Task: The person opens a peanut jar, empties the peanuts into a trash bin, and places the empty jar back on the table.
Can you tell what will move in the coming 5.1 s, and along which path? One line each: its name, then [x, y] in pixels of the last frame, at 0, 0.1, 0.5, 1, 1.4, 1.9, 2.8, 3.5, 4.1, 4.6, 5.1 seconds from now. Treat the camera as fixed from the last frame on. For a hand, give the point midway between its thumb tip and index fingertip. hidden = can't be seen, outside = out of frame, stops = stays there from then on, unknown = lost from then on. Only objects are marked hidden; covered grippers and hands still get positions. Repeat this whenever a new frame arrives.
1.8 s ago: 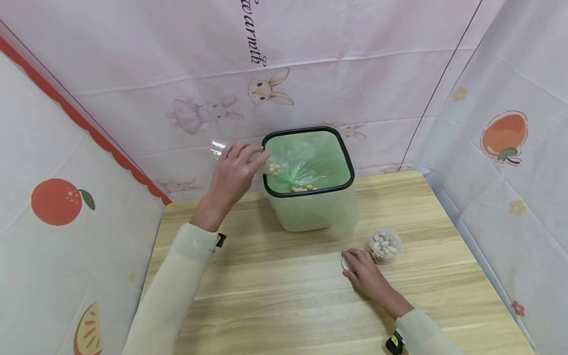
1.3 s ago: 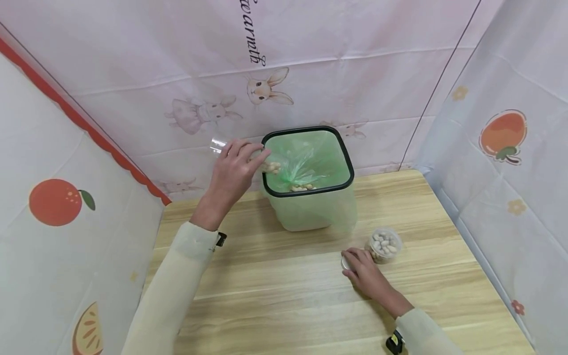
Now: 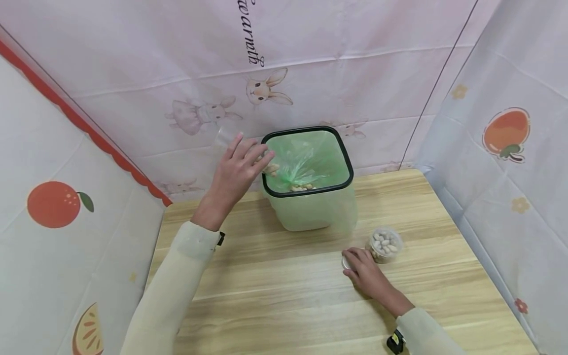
tall clear plastic peanut jar: [254, 155] [254, 155] [254, 155] [254, 155] [254, 155] [251, 160] [241, 169] [240, 197] [251, 228] [257, 240] [258, 243]
left hand: [260, 152] [260, 152] [261, 153] [261, 153] [261, 153] [258, 156] [240, 171] [236, 201] [248, 227] [254, 237] [256, 240]

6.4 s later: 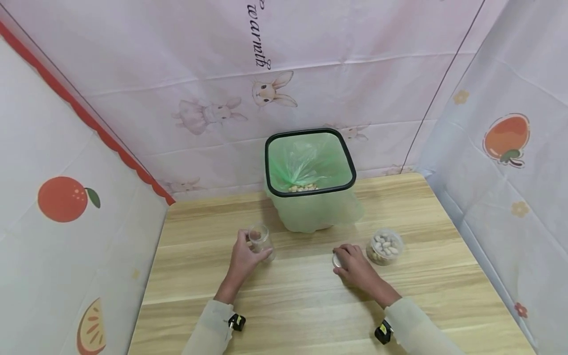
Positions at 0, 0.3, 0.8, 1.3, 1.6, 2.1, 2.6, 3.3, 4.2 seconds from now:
left hand: [260, 241] [260, 241] [261, 241] [261, 240] [258, 242] [256, 254] [273, 268] [305, 262] [334, 257]
right hand: [329, 258] [329, 259] [329, 260] [333, 260] [334, 258] [339, 257] [349, 249] [365, 240] [373, 241]

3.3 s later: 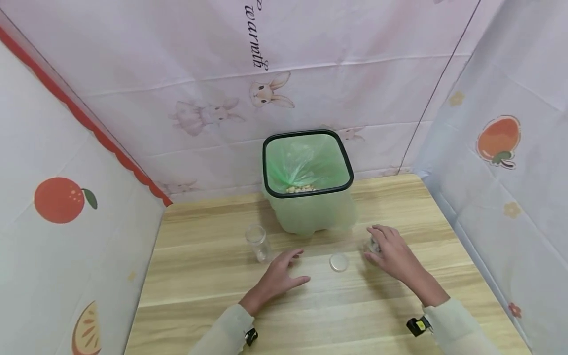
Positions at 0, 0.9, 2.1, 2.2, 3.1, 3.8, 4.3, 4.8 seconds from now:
wide clear lidded jar of nuts: [382, 248] [381, 248] [379, 248] [379, 249] [364, 253] [361, 251] [358, 251] [340, 251]
left hand: [302, 263] [332, 257] [350, 252] [351, 252] [354, 252] [357, 251] [353, 253] [337, 254]
right hand: [362, 241] [370, 241] [372, 241] [372, 241] [363, 244] [357, 244] [353, 245] [337, 246]

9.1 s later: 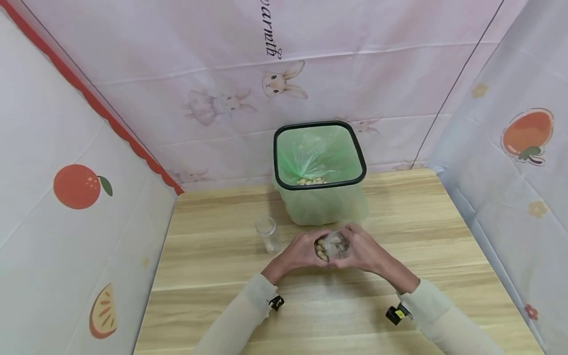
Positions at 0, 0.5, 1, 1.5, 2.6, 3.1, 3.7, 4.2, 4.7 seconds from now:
right hand: [330, 248] [327, 252] [325, 248] [329, 236] [328, 243] [327, 243] [328, 232] [324, 238] [324, 239]

